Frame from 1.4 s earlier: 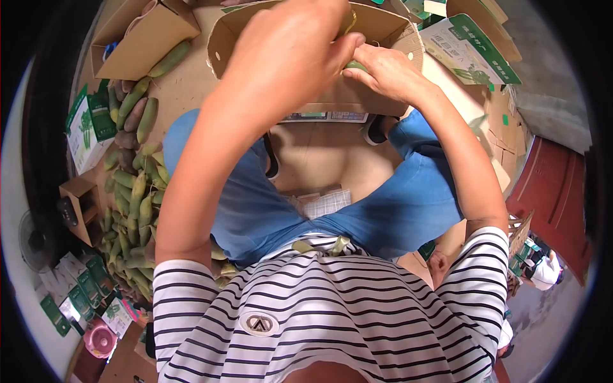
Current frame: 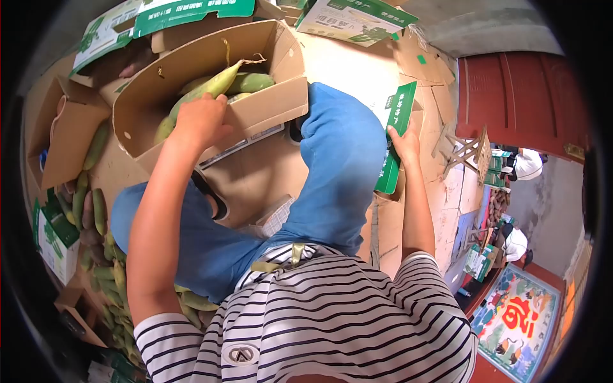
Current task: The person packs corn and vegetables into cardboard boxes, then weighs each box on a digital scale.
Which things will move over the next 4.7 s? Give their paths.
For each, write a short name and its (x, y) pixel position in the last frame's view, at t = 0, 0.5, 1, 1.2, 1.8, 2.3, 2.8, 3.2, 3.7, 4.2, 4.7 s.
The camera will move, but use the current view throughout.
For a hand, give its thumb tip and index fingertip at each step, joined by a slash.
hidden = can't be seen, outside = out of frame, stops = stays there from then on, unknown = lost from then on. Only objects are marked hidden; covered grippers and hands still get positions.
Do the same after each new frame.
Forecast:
empty green and white cardboard box: (397, 144) (397, 146) (422, 97) (426, 75) (424, 30) outside outside stops
empty green and white cardboard box: hidden hidden hidden hidden hidden (407, 151) (407, 151) (396, 161) (409, 136) (363, 29) (363, 41)
left hand: (225, 130)/(216, 109) (226, 128)/(215, 108) (228, 127)/(217, 107) (227, 127)/(216, 108) (231, 132)/(220, 108) (230, 132)/(220, 108) (228, 130)/(220, 105) (230, 131)/(223, 107) (230, 131)/(224, 105) (230, 130)/(223, 104) (243, 139)/(243, 84)
right hand: (389, 127)/(410, 119) (403, 137)/(403, 139) (461, 117)/(459, 116) (486, 107)/(483, 103) (510, 74)/(501, 66) unknown

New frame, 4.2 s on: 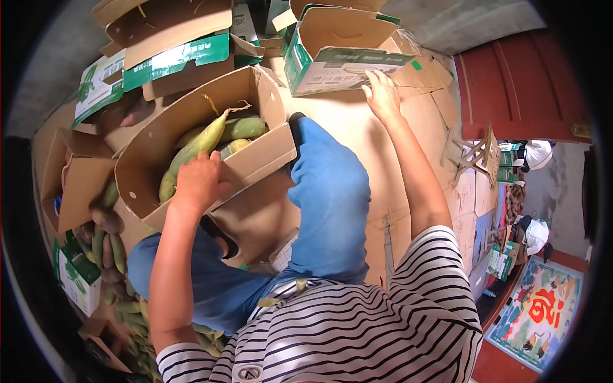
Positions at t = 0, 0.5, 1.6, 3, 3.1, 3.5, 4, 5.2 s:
open cardboard produce box with green print and string handles: (204, 146) (204, 150) (204, 151) (218, 137) (243, 129) (384, 189) (398, 256) (399, 259)
empty green and white cardboard box: (345, 53) (349, 65) stops
left hand: (223, 186)/(213, 162) (236, 194)/(226, 142) (221, 188)/(205, 161) (135, 153)/(135, 164) (157, 138)/(154, 149) (368, 165)/(363, 165) (403, 208)/(394, 205) (237, 162)/(229, 160)
right hand: (364, 86)/(368, 72) (315, 126)/(307, 142) (320, 126)/(312, 133) (301, 103)/(310, 107) (334, 110)/(339, 117) (419, 219)/(418, 222) (443, 219)/(440, 221) (358, 271)/(361, 272)

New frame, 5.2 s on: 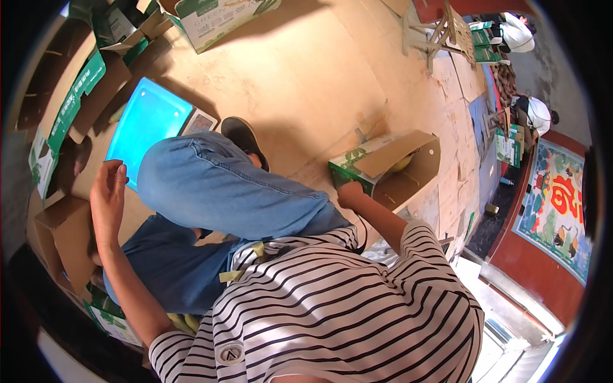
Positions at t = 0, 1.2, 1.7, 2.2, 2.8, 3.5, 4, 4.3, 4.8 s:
long green radish with a thin root: (400, 164) (400, 164) (400, 164) hidden hidden hidden (432, 164) (437, 101) (357, 136)
left hand: (122, 166)/(121, 166) (237, 111)/(242, 93) (249, 101)/(252, 84) (251, 96)/(255, 82) (255, 99)/(253, 85) (260, 96)/(262, 82) (258, 100)/(261, 86) (257, 101)/(260, 86) unknown
right hand: (340, 198)/(344, 199) (326, 105)/(333, 99) (350, 113)/(358, 117) (366, 120)/(378, 121) (370, 123)/(379, 122) (431, 149)/(433, 156) (435, 149)/(445, 160) (440, 90)/(449, 95) (356, 132)/(364, 120)

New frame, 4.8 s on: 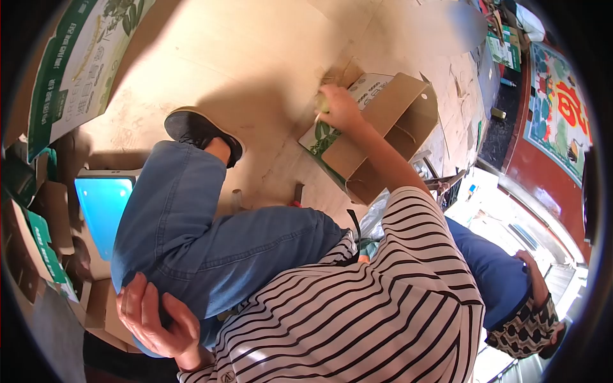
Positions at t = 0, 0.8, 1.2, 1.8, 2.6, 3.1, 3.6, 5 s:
long green radish with a thin root: (324, 103) (356, 137) (377, 99) (371, 100) (374, 87) (370, 99) (357, 108) (375, 91)
right hand: (319, 111)/(324, 91) (353, 143)/(362, 128) (366, 102)/(387, 95) (363, 101)/(383, 91) (367, 93)/(388, 84) (366, 101)/(386, 91) (351, 110)/(368, 98) (370, 92)/(392, 86)

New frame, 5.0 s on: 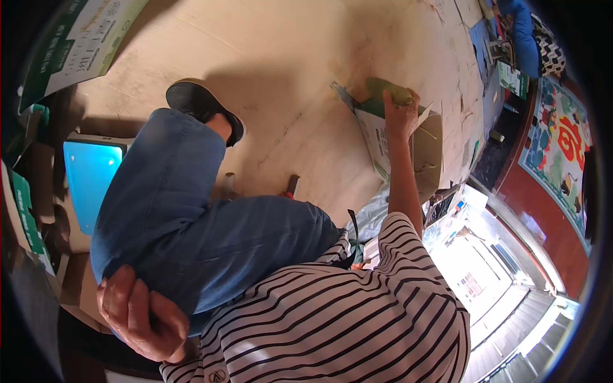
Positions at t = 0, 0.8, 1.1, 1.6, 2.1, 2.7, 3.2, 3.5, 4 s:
open cardboard produce box with green print and string handles: (403, 149) (403, 149) (403, 149) (403, 149) (403, 149) (403, 149) (402, 141) (409, 139) (411, 137)
long green radish with a thin root: (391, 92) (364, 104) (385, 93) (368, 104) (368, 102) (374, 92) (371, 65) stops
right hand: (386, 92)/(408, 90) (359, 105)/(378, 98) (381, 95)/(400, 89) (368, 104)/(384, 96) (363, 104)/(380, 95) (374, 91)/(395, 88) (362, 132)/(365, 131) (377, 113)/(378, 108) (350, 138)/(349, 129)

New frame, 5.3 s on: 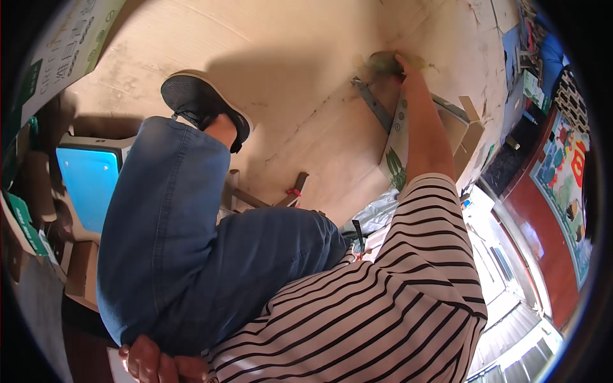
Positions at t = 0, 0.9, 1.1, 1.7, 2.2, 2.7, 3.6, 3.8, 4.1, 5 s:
open cardboard produce box with green print and string handles: (431, 148) (431, 148) (431, 148) (431, 148) (431, 148) (431, 148) (431, 148) (429, 154) (420, 156) (321, 380)
long green radish with a thin root: (391, 63) (386, 98) (403, 94) (399, 103) (385, 141) (389, 134) hidden hidden hidden hidden
left hand: (162, 358)/(150, 346) (164, 362)/(153, 353) (165, 361)/(152, 354) (170, 360)/(161, 354) (161, 358)/(152, 355) (167, 361)/(154, 355) (166, 353)/(165, 365) (170, 355)/(168, 368) (173, 357)/(173, 370) (120, 325)/(110, 322)
right hand: (395, 52)/(399, 62) (376, 99)/(397, 87) (391, 92)/(413, 84) (388, 101)/(414, 95) (381, 133)/(404, 124) (385, 122)/(408, 117) (444, 158)/(454, 157) (421, 173)/(428, 174) (421, 153)/(427, 154) unknown

